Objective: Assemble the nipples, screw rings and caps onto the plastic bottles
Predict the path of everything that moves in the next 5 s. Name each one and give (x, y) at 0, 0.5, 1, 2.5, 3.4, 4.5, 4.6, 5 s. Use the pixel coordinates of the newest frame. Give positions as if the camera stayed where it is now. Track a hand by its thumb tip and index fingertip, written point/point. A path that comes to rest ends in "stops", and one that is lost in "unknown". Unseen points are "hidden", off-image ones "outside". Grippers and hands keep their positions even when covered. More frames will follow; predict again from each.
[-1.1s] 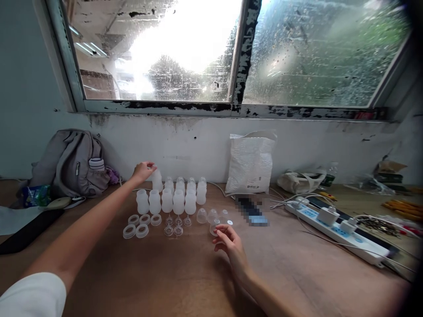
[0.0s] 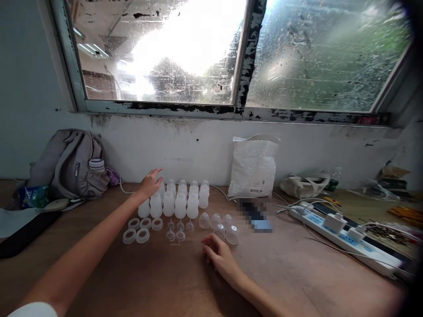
translucent screw ring: (143, 235) (143, 235) (155, 240) (179, 248) (183, 245) (181, 248) stops
clear silicone nipple: (180, 235) (181, 234) (181, 249) (180, 246) (183, 242) (181, 246) stops
left hand: (162, 180)/(163, 172) (145, 239)/(150, 231) (155, 244)/(164, 231) (178, 243)/(181, 244) (182, 243)/(182, 240) (180, 247)/(182, 247) stops
right hand: (206, 246)/(204, 244) (183, 239)/(182, 232) (185, 257)/(179, 245) (190, 247)/(182, 242) (185, 240)/(185, 240) (187, 251)/(184, 245) stops

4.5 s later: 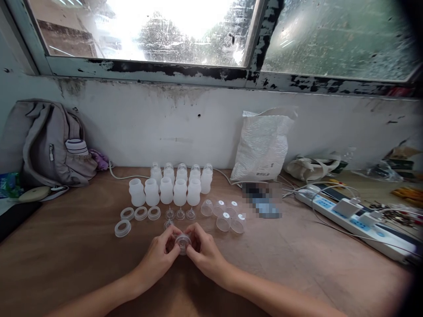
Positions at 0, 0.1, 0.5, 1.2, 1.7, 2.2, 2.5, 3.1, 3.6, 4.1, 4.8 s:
right hand: (190, 246)/(186, 240) (191, 246)/(186, 240) (190, 246)/(186, 241) (185, 242)/(185, 244) (184, 243)/(184, 246) (183, 240)/(181, 243) (186, 241)/(185, 243) (186, 242)/(183, 242) (189, 246)/(185, 239) (191, 247)/(186, 242) (189, 243)/(188, 243)

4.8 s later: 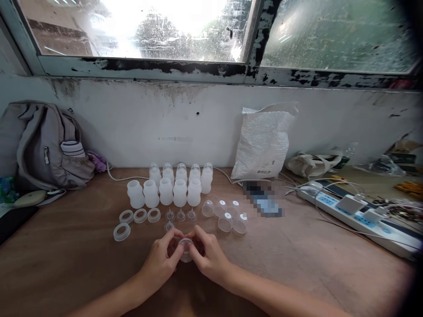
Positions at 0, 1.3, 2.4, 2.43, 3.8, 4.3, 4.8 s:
translucent screw ring: (186, 249) (183, 248) (176, 249) (176, 249) (185, 247) (180, 246) (178, 243)
clear silicone nipple: (186, 247) (185, 245) (183, 241) (184, 240) (188, 240) (184, 239) (180, 234)
left hand: (185, 243)/(186, 244) (185, 242)/(182, 244) (181, 243)/(179, 245) (181, 243)/(179, 245) (188, 243)/(186, 239) (182, 241)/(186, 236) (174, 237)/(182, 232)
right hand: (190, 246)/(188, 246) (191, 238)/(191, 238) (189, 257)/(192, 256) (190, 252)/(193, 252) (193, 231)/(194, 236) (200, 196)/(201, 183) (204, 191)/(208, 181)

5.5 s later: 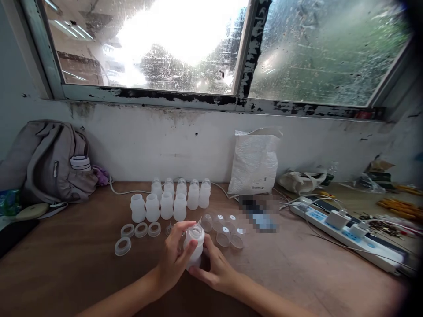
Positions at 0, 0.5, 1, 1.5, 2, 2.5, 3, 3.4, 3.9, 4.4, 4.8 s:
translucent screw ring: (194, 234) (196, 237) (199, 237) (208, 242) (196, 224) (206, 239) (207, 250) (195, 217) (198, 195) (197, 197) (196, 198)
clear silicone nipple: (197, 227) (197, 232) (203, 228) (215, 239) (199, 216) (209, 232) (209, 243) (203, 214) (197, 188) (197, 191) (197, 193)
white plastic bottle: (194, 251) (195, 254) (190, 276) (197, 257) (185, 251) (196, 274) (205, 292) (192, 233) (193, 205) (195, 208) (196, 209)
left hand: (193, 238)/(195, 225) (205, 267)/(199, 235) (190, 285)/(203, 278) (194, 277)/(199, 260) (193, 257)/(196, 246) (202, 284)/(201, 274) (213, 313)/(217, 296) (200, 249)/(197, 229) (200, 213)/(193, 199) (151, 240)/(155, 231) (151, 240)/(154, 234)
right hand: (194, 268)/(195, 232) (202, 246)/(197, 231) (210, 240)/(195, 229) (207, 248)/(202, 224) (207, 237)/(197, 218) (205, 237)/(196, 232) (194, 254)/(191, 241) (188, 219)/(187, 207) (189, 201)/(195, 195) unknown

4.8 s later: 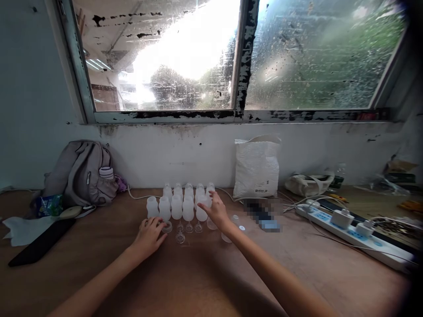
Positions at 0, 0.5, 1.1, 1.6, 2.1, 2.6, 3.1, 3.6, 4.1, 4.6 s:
translucent screw ring: (167, 226) (169, 234) (196, 243) (198, 255) (199, 250) (201, 243) (201, 250) (201, 252) (200, 259) (200, 252)
clear silicone nipple: (180, 237) (181, 234) (198, 248) (199, 248) (200, 244) (201, 239) (200, 246) (201, 248) (199, 253) (199, 248)
left hand: (164, 233)/(167, 229) (172, 237)/(170, 231) (200, 247)/(201, 235) (202, 264)/(202, 243) (201, 258)/(200, 242) (200, 240)/(199, 241) (198, 247)/(197, 248) (200, 246)/(198, 248) (200, 252)/(197, 252) (197, 253)/(198, 248)
right hand: (200, 204)/(207, 195) (180, 239)/(182, 234) (207, 243)/(202, 229) (203, 248)/(199, 244) (202, 240)/(202, 244) (207, 231)/(203, 228) (203, 249)/(200, 245) (202, 246)/(201, 246) (201, 253)/(201, 253) (206, 256)/(201, 248)

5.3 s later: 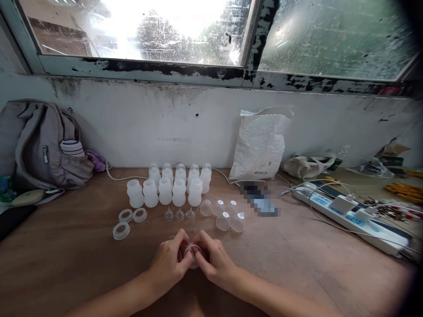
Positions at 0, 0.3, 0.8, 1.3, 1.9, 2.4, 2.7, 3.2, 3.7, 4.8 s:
translucent screw ring: (192, 255) (192, 249) (185, 251) (192, 245) (194, 248) (213, 218) (216, 215) (207, 225) (209, 228) (208, 223)
clear silicone nipple: (192, 253) (192, 252) (187, 251) (198, 239) (200, 242) (219, 213) (221, 210) (211, 217) (214, 219) (217, 219)
white plastic bottle: (179, 193) (179, 193) (179, 193) (179, 193) (180, 196) (192, 224) (202, 235) (196, 252) (190, 256) (192, 234)
left hand: (190, 251)/(189, 251) (189, 253)/(187, 249) (184, 247)/(182, 246) (194, 245)/(194, 240) (182, 190)/(182, 186) (193, 212)/(194, 218) (207, 238)/(201, 216) (208, 256)/(205, 250) (193, 251)/(203, 261) (194, 245)/(190, 236)
right hand: (194, 251)/(195, 253) (196, 253)/(193, 248) (194, 258)/(187, 243) (202, 233)/(203, 240) (203, 232)/(203, 239) (223, 211)/(221, 215) (226, 206)/(223, 209) (214, 220)/(211, 214) (218, 222)/(213, 217) (213, 221)/(213, 215)

